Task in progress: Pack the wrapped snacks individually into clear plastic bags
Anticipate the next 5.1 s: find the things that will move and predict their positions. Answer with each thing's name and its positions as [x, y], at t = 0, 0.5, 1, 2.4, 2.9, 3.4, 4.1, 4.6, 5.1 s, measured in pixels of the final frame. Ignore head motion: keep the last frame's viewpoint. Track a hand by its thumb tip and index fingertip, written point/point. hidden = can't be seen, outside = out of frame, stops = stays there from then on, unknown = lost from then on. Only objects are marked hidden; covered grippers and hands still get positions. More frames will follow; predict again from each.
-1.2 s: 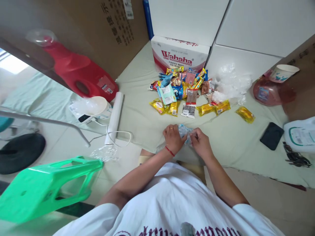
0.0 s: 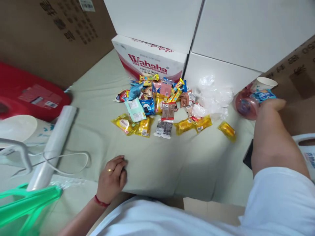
clear plastic wrap sheet: hidden [228, 100] [176, 137] [144, 177] [158, 173] [150, 171] [152, 171] [146, 171] [148, 177]
left hand: [123, 169]/[128, 165] [123, 170]/[129, 165] [121, 169]/[125, 164] [140, 163]/[138, 171] [130, 157]/[128, 164] [129, 155]/[135, 169] [133, 141]/[136, 146] [135, 142]/[138, 147] [139, 142]/[140, 144]

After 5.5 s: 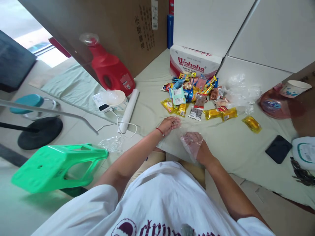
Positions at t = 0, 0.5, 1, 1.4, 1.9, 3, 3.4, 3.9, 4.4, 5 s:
clear plastic wrap sheet: [186, 138] [185, 134] [187, 136] [189, 138] [190, 140] [187, 139] [186, 140] [184, 141] [182, 140] [179, 138]
brown snack packets with red and white ends: [197, 109] [197, 109] [197, 109] [197, 109] [197, 109] [201, 99] [201, 120] [185, 134] stops
left hand: [179, 117]/[179, 119] [172, 119]/[172, 115] [181, 124]/[183, 126] [182, 135]/[186, 132] [179, 130]/[179, 121] [178, 128]/[180, 120] [178, 128]/[181, 120] [176, 128]/[180, 120] [173, 125]/[176, 118] [153, 138]/[168, 132]
right hand: [186, 143]/[180, 140] [181, 143]/[179, 143] [182, 150]/[175, 145] [176, 153]/[170, 150] [208, 129]/[206, 129] [197, 102]/[209, 97] [197, 125]/[199, 108] [187, 142]/[187, 125] [191, 145]/[189, 136] [195, 144]/[192, 144]

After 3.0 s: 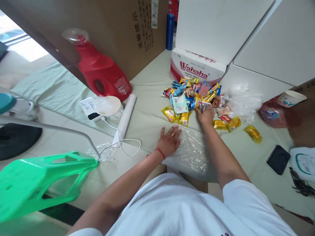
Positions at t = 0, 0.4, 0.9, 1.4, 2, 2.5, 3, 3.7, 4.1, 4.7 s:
clear plastic wrap sheet: [190, 151] [188, 152] [187, 153] [185, 152] [182, 151] [186, 144] [188, 144] [183, 144] [183, 144] [193, 149]
brown snack packets with red and white ends: [202, 107] [205, 132] [187, 145] [188, 147] [188, 146] [188, 146] [188, 146] [187, 150] [185, 145] [191, 151]
left hand: [180, 140]/[182, 130] [180, 140]/[183, 130] [179, 139]/[182, 130] [175, 137]/[178, 128] [153, 151]/[170, 145] [171, 151]/[172, 150] [159, 133]/[163, 130] [181, 152]/[192, 147] [165, 128]/[166, 129] [188, 144]/[194, 145]
right hand: [199, 110]/[211, 105] [202, 137]/[204, 120] [190, 155]/[190, 137] [196, 161]/[194, 151] [201, 160]/[197, 159] [200, 145]/[203, 149] [203, 134]/[202, 129] [192, 149]/[184, 140] [188, 155]/[179, 148] [189, 161]/[184, 157]

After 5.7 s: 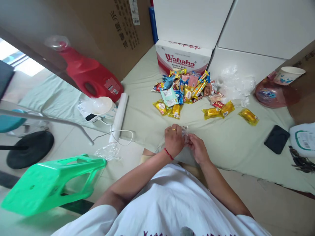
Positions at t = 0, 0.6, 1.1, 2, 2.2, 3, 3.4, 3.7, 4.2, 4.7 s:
clear plastic wrap sheet: [186, 137] [205, 135] hidden hidden hidden hidden hidden hidden hidden hidden
brown snack packets with red and white ends: [186, 138] [204, 135] hidden hidden hidden hidden hidden hidden hidden hidden
clear plastic wrap sheet: hidden hidden hidden [239, 93] [243, 91] [184, 128] [184, 131] [180, 130] [176, 132] [179, 131]
crumpled ball of clear plastic: hidden hidden hidden hidden hidden [185, 141] [186, 142] [181, 150] stops
left hand: [184, 135]/[183, 131] [176, 136]/[177, 125] [165, 133]/[169, 131] [165, 134]/[169, 134] [165, 135]/[168, 135] [166, 120]/[165, 125] [178, 125]/[173, 125] [177, 124]/[173, 123] [171, 133]/[170, 136] [167, 123]/[174, 129]
right hand: [190, 135]/[185, 136] [212, 134]/[212, 131] unknown

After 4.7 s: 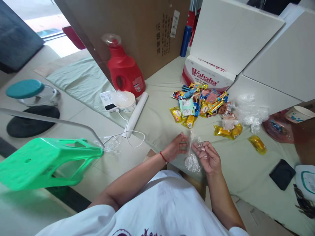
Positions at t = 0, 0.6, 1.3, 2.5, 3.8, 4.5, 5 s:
clear plastic wrap sheet: [193, 143] [197, 143] [190, 144] [205, 154] [200, 150] [209, 151] [204, 149]
left hand: [183, 132]/[187, 139] [178, 129]/[174, 133] [178, 129]/[175, 131] [182, 142]/[180, 141] [182, 136]/[187, 138] [196, 140]/[198, 131] [196, 139]/[198, 131]
right hand: [206, 146]/[205, 146] [224, 148]/[224, 148] [208, 155]/[206, 153] [228, 145]/[230, 147] [209, 125]/[206, 124] [216, 135]/[212, 134] unknown

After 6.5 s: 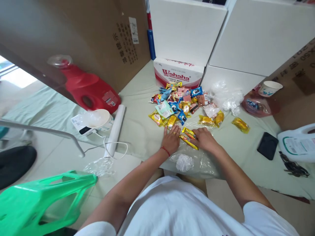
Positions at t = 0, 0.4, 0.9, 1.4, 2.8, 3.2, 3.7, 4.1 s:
clear plastic wrap sheet: [196, 152] [196, 154] [192, 153] [189, 150] [187, 138] [191, 137] [186, 138] [184, 138]
left hand: [179, 137]/[182, 129] [179, 137]/[182, 129] [171, 135]/[177, 129] [167, 146]/[173, 140] [164, 125]/[163, 126] [181, 141]/[189, 137] [184, 145]/[190, 141] [180, 143]/[188, 140]
right hand: [189, 139]/[191, 135] [193, 144]/[190, 136] [186, 144]/[183, 134] [199, 153]/[198, 150] [209, 136]/[209, 135] [190, 126]/[191, 121] [192, 138]/[186, 138] [193, 143]/[185, 141]

